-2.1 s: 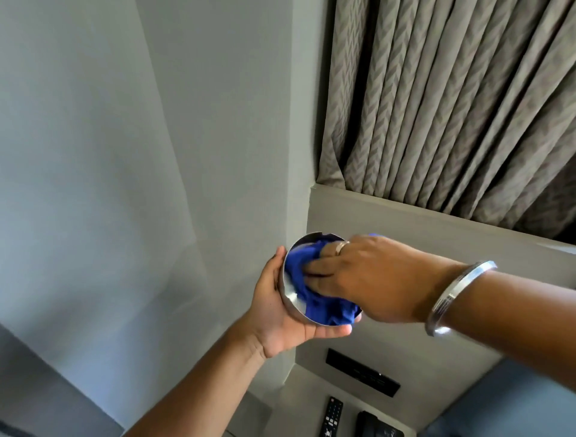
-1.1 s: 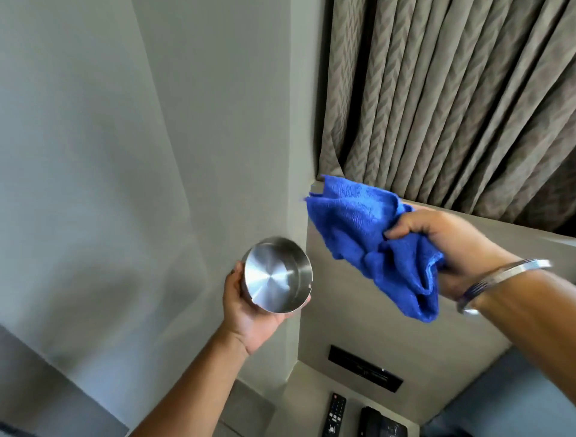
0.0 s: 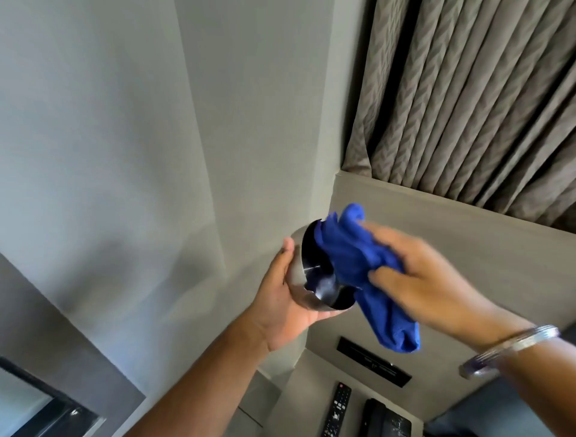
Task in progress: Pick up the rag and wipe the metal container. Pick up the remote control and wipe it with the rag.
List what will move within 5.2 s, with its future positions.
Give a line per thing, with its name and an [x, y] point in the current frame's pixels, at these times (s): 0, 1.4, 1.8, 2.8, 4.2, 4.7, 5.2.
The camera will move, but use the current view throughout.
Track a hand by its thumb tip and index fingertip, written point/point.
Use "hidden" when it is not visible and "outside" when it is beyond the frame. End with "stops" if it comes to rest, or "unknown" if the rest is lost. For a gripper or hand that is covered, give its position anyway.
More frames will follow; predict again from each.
blue rag: [367, 272] [375, 424] outside outside [127, 243] [290, 241] [208, 210]
round metal container: [320, 268] [302, 393] [307, 404] stops
black remote control: [337, 411] [337, 411] [337, 411] [342, 396] [169, 281] [146, 231] [177, 247]
left hand: [301, 241]/[340, 245] [289, 380]/[290, 390] [292, 396]/[286, 405] [358, 364]/[358, 377] [136, 217]/[156, 218] [128, 153]/[160, 169] [135, 173]/[183, 184]
right hand: [376, 272]/[343, 234] [376, 424]/[372, 405] outside/[378, 427] outside/[422, 432] [204, 266]/[139, 249] [288, 231]/[264, 231] [224, 226]/[181, 187]

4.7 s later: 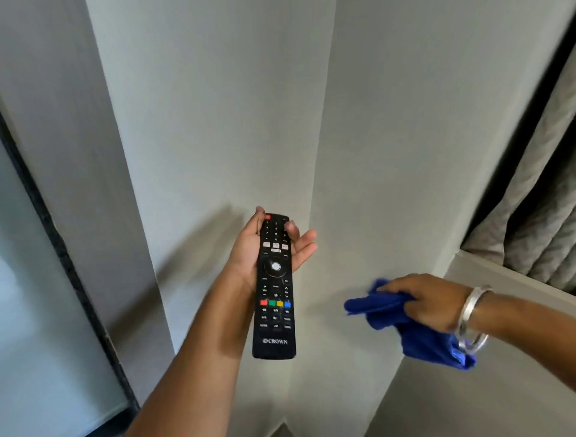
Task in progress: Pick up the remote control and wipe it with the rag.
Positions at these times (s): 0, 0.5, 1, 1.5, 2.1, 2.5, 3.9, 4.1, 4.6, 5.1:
blue rag: [409, 326] [353, 283] [323, 330] [388, 365] [374, 350] [370, 374] [336, 384] [388, 367] [363, 430] [365, 410]
black remote control: [275, 284] [303, 309] [326, 326] [349, 347] [347, 347] [333, 335] [333, 327] [326, 329] [324, 329] [327, 341]
left hand: [267, 205]/[294, 225] [271, 226]/[313, 243] [295, 228]/[339, 250] [327, 244]/[362, 277] [329, 238]/[366, 275] [313, 231]/[350, 264] [307, 228]/[344, 260] [305, 229]/[341, 259] [299, 234]/[335, 263] [307, 240]/[344, 271]
right hand: [409, 313]/[378, 306] [368, 305]/[329, 255] [326, 305]/[321, 270] [382, 342]/[361, 325] [394, 363]/[368, 336] [410, 407]/[370, 385] [366, 422]/[335, 395] [417, 402]/[389, 374] outside outside/[371, 433]

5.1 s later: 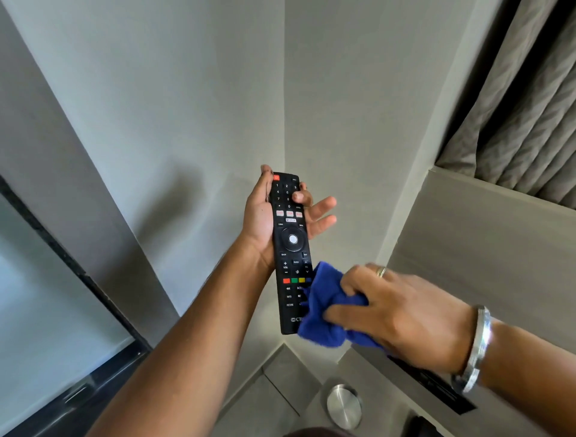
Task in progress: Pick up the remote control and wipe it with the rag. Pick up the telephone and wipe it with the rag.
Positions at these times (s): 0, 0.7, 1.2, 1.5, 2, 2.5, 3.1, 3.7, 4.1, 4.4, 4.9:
blue rag: [329, 306] [351, 341] outside outside outside outside outside outside outside outside outside
black remote control: [292, 252] [331, 263] [379, 419] [384, 424] stops
left hand: [271, 162]/[309, 189] [315, 200]/[346, 220] [389, 369]/[394, 395] [395, 384]/[393, 403] [431, 415]/[422, 403] [435, 426]/[428, 424] [438, 430]/[429, 424] stops
right hand: [358, 333]/[333, 323] [359, 336]/[343, 326] outside outside outside/[455, 434] outside outside outside outside outside outside

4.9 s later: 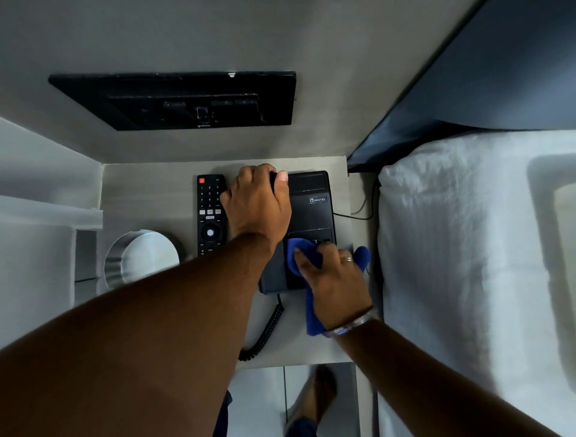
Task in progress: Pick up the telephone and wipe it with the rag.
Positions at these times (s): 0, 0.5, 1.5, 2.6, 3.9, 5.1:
blue rag: [311, 270] [315, 278] [326, 311] [318, 288] [290, 247] [316, 256]
left hand: [279, 173]/[271, 178] [280, 173]/[272, 178] [283, 173]/[271, 178] [282, 171]/[272, 179] [263, 256]/[242, 233] [297, 167]/[287, 153]
right hand: [320, 286]/[310, 255] [315, 297]/[307, 266] [319, 322]/[308, 288] [321, 282]/[296, 257] [284, 235]/[272, 213] [312, 247]/[295, 220]

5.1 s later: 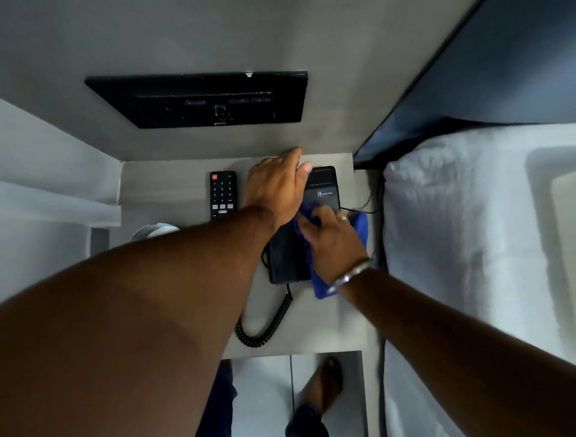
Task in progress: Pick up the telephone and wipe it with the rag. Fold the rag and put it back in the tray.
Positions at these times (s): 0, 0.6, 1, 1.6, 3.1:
blue rag: [322, 248] [339, 301] [420, 350] [388, 288] outside
left hand: [304, 162]/[294, 150] [305, 163]/[297, 159] [351, 162]/[356, 174] [321, 188]/[340, 165] outside
right hand: [319, 239]/[302, 213] [343, 304]/[326, 278] [447, 273]/[424, 282] [566, 286]/[415, 268] outside

